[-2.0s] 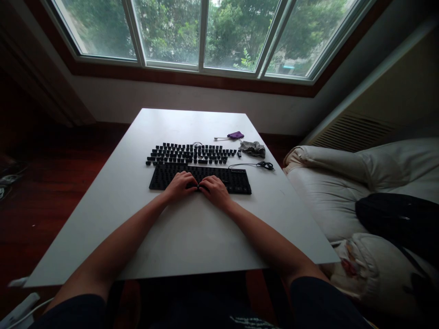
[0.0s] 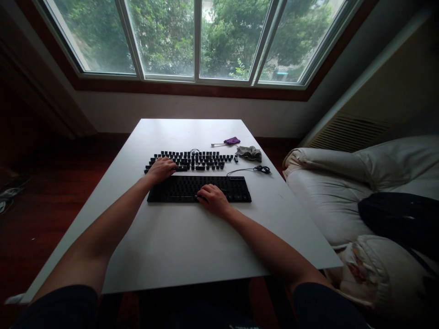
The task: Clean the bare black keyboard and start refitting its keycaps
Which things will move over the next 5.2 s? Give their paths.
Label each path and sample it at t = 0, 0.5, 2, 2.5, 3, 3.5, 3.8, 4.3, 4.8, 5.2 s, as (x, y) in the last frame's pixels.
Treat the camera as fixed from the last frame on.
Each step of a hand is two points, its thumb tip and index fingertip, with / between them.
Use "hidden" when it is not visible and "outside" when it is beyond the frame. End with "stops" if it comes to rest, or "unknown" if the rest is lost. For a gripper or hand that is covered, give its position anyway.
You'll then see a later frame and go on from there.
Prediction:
long black spacebar keycap: (176, 169) (184, 190) (180, 197) stops
left hand: (176, 172)/(177, 171) (179, 193)/(182, 191) (176, 193)/(177, 193) (180, 188)/(181, 189) (170, 196)/(172, 194) (170, 196)/(172, 195) (170, 198)/(172, 196) (170, 198)/(172, 195) (171, 196)/(171, 195) (172, 194)/(172, 194)
right hand: (199, 198)/(198, 197) (196, 196)/(195, 189) (190, 198)/(191, 195) stops

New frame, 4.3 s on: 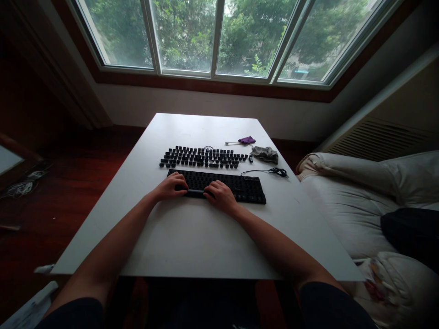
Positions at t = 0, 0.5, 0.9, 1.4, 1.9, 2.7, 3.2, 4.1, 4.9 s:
black keyboard: (215, 186) (215, 186) (216, 186) (219, 180) stops
long black spacebar keycap: (195, 192) (196, 192) (196, 191) (201, 185) stops
left hand: (186, 192)/(188, 190) (187, 191)/(187, 190) (188, 189)/(188, 189) (194, 183)/(193, 183) (195, 181)/(195, 182) (197, 182)/(196, 182) (197, 182)/(197, 182) (194, 185)/(194, 182) (193, 185)/(193, 183)
right hand: (205, 194)/(205, 193) (205, 195)/(205, 193) (206, 194)/(205, 192) (210, 188)/(210, 186) (212, 187)/(212, 185) (213, 186)/(213, 184) (214, 186)/(210, 185) (213, 186)/(209, 186) (202, 172)/(210, 177)

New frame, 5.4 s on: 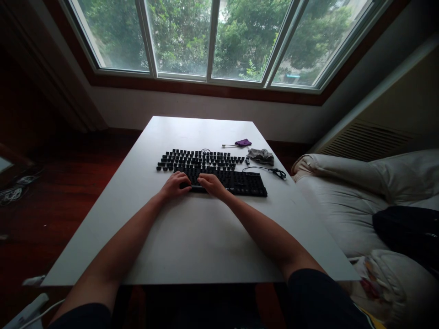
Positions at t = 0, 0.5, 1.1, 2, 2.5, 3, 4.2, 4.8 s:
small black keycap: (171, 168) (171, 168) (170, 168) (171, 167) (177, 178) (184, 184) stops
left hand: (190, 188)/(190, 186) (189, 185)/(190, 185) (171, 169)/(172, 168) (172, 170)/(172, 168) (181, 180)/(183, 177) (184, 188)/(185, 186) stops
right hand: (198, 179)/(206, 185) (204, 188)/(202, 188) stops

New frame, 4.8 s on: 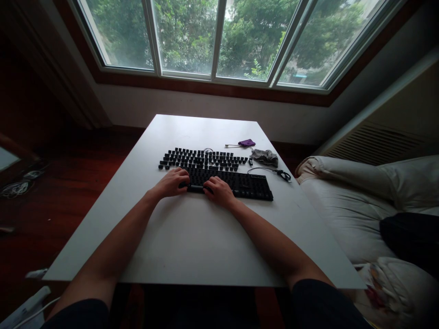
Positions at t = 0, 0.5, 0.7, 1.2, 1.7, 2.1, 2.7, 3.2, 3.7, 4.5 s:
small black keycap: (167, 167) (167, 167) (167, 167) (167, 167) (167, 167) (166, 167) (172, 169) (173, 168) (179, 184) (180, 185)
left hand: (186, 188)/(188, 186) (185, 188)/(185, 185) (184, 188)/(184, 185) (183, 188)/(184, 185) (170, 169)/(171, 169) (167, 170)/(167, 166) (171, 171)/(172, 167) (174, 172)/(176, 170) (179, 187)/(182, 185) (179, 188)/(181, 187)
right hand: (205, 190)/(204, 188) (201, 188)/(201, 190) (196, 184)/(198, 191) (186, 181)/(189, 187) (193, 187)/(192, 187) stops

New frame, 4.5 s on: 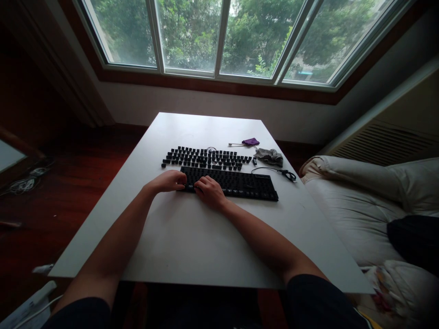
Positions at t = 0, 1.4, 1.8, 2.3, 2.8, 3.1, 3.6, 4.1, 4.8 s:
small black keycap: (163, 165) (163, 165) (163, 165) (163, 166) (164, 166) (164, 167) (177, 181) (177, 183) (180, 185)
left hand: (182, 187)/(184, 186) (184, 189)/(184, 187) (182, 184)/(183, 183) (167, 168)/(168, 168) (164, 169)/(166, 163) (165, 170)/(167, 167) (179, 185)/(181, 183) (178, 186)/(180, 184) (178, 188)/(178, 185)
right hand: (196, 188)/(196, 188) (191, 184)/(193, 190) (194, 189)/(192, 189) (190, 195)/(184, 185) (190, 194)/(184, 184) (191, 193)/(186, 185) (193, 192)/(187, 184) (192, 192)/(188, 184) (187, 194)/(184, 193)

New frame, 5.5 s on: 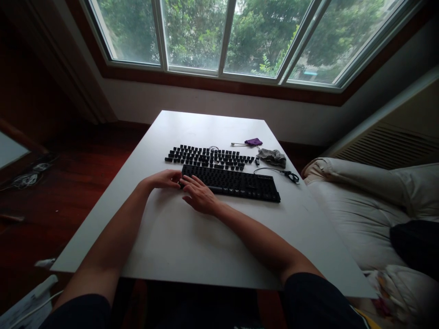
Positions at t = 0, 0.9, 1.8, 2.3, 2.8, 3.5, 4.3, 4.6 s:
wide black keycap: (169, 159) (169, 159) (169, 159) (167, 158) (183, 172) (184, 178) stops
left hand: (181, 187)/(180, 183) (181, 187)/(178, 183) (167, 163)/(166, 156) (168, 162)/(168, 158) (184, 176)/(185, 175) (185, 181)/(185, 179) (184, 178)/(180, 177) (184, 180)/(179, 178)
right hand: (183, 199)/(183, 194) (188, 194)/(185, 191) (184, 200)/(180, 189) (193, 188)/(190, 181) (196, 184)/(193, 179) (194, 185)/(191, 180) (188, 194)/(187, 190) (186, 197)/(186, 192)

